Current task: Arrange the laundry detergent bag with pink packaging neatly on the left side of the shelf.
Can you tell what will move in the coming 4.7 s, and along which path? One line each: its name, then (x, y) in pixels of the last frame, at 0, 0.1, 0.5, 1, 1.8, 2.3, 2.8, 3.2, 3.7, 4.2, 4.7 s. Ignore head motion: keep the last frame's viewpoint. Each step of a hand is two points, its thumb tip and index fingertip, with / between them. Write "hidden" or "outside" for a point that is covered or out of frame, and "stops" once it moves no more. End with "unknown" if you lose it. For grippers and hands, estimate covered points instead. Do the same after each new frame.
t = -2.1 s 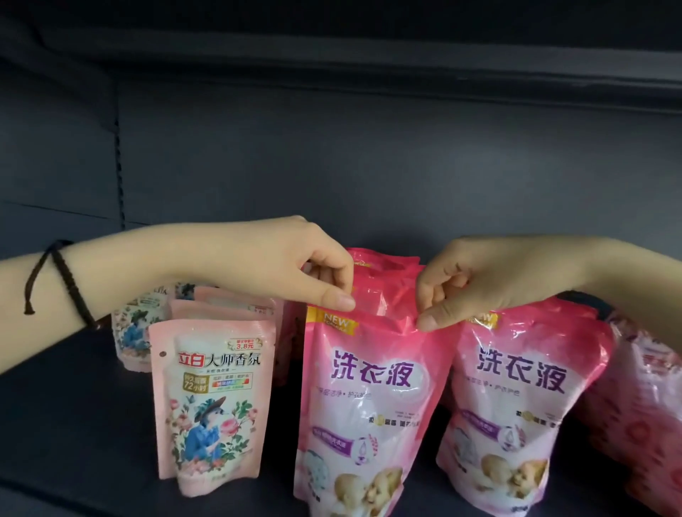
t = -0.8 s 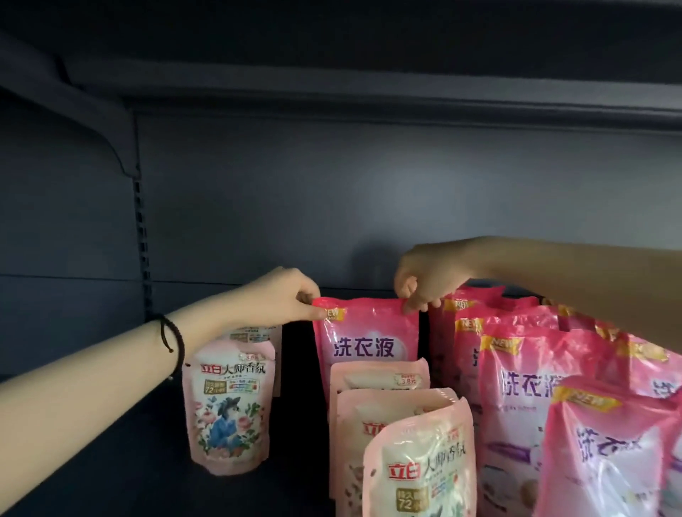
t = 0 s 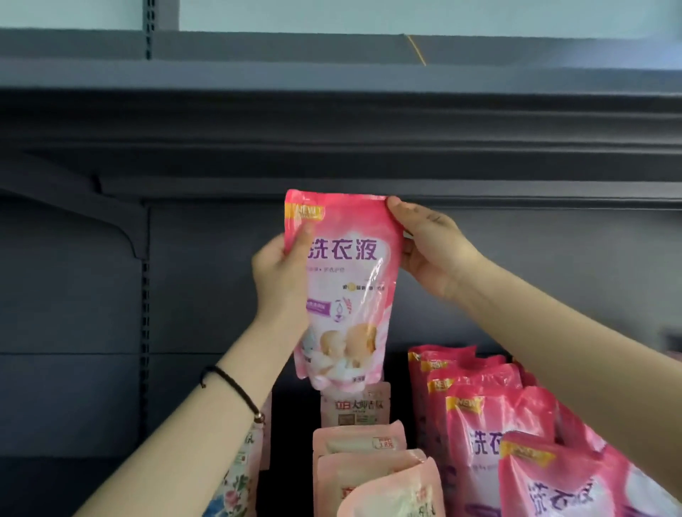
large bright pink detergent bag: (343, 290) (352, 277) (536, 327) outside outside outside outside outside stops
small pale pink floral pouch: (394, 496) (394, 496) (394, 496) (394, 496) (394, 496) (394, 496) (394, 496) (394, 496) (394, 496) outside outside
left hand: (316, 217)/(319, 236) (324, 201)/(331, 222) (510, 228)/(515, 242) outside outside outside outside outside outside (376, 510)/(369, 501) (332, 485)/(325, 471)
right hand: (385, 202)/(376, 211) (400, 198)/(383, 210) (599, 227)/(569, 246) outside outside outside outside outside outside (409, 496)/(395, 453) (393, 470)/(388, 467)

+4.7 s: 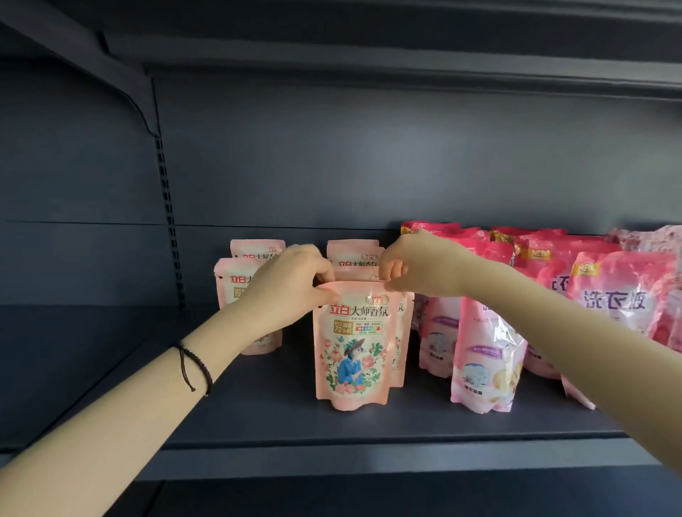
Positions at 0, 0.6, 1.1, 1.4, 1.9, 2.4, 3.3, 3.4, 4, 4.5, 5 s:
small pale pink floral pouch: (355, 345) (362, 342) (360, 344) (362, 341) (364, 327) (360, 307) (359, 314) stops
small pale pink floral pouch: (403, 336) (403, 336) (403, 336) (365, 277) (362, 270) (357, 253) hidden hidden hidden hidden hidden
small pale pink floral pouch: hidden hidden (359, 271) (359, 271) (359, 264) (356, 247) hidden hidden hidden hidden hidden
small pale pink floral pouch: (243, 298) (243, 298) (243, 298) (243, 298) (243, 298) (243, 298) (243, 298) (251, 305) (286, 288) (361, 318) (366, 328)
left hand: (341, 294)/(336, 286) (365, 287)/(358, 282) (351, 321)/(328, 268) (352, 357)/(330, 317) (355, 353)/(344, 314) (358, 329)/(345, 300) (230, 255)/(243, 242) (227, 257)/(240, 244) (259, 242)/(260, 243) (335, 271)/(338, 271) (329, 262)/(333, 261)
right hand: (385, 285)/(381, 285) (402, 274)/(375, 277) (389, 308)/(389, 259) (369, 366)/(398, 304) (376, 355)/(402, 305) (370, 328)/(391, 286) (286, 263)/(272, 240) (270, 261)/(262, 242) (306, 234)/(304, 239) (391, 265)/(383, 270) (368, 268)/(363, 257)

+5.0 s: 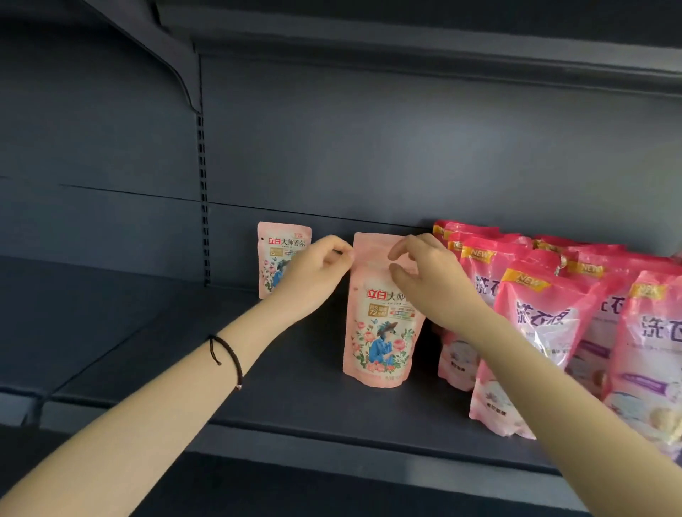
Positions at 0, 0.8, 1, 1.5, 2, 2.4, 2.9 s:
small pale pink floral pouch: (281, 259) (275, 259) (274, 258) (265, 207) (347, 273) (391, 343) (390, 349)
left hand: (352, 251)/(357, 250) (268, 222)/(271, 219) (267, 225)/(261, 229) (249, 160)/(255, 163) (314, 196)/(320, 203) (369, 273)/(371, 276) (366, 382)/(346, 338)
right hand: (393, 262)/(388, 250) (297, 229)/(302, 224) (303, 224)/(306, 230) (301, 159)/(302, 165) (381, 211)/(372, 230) (424, 290)/(416, 304) (405, 380)/(415, 362)

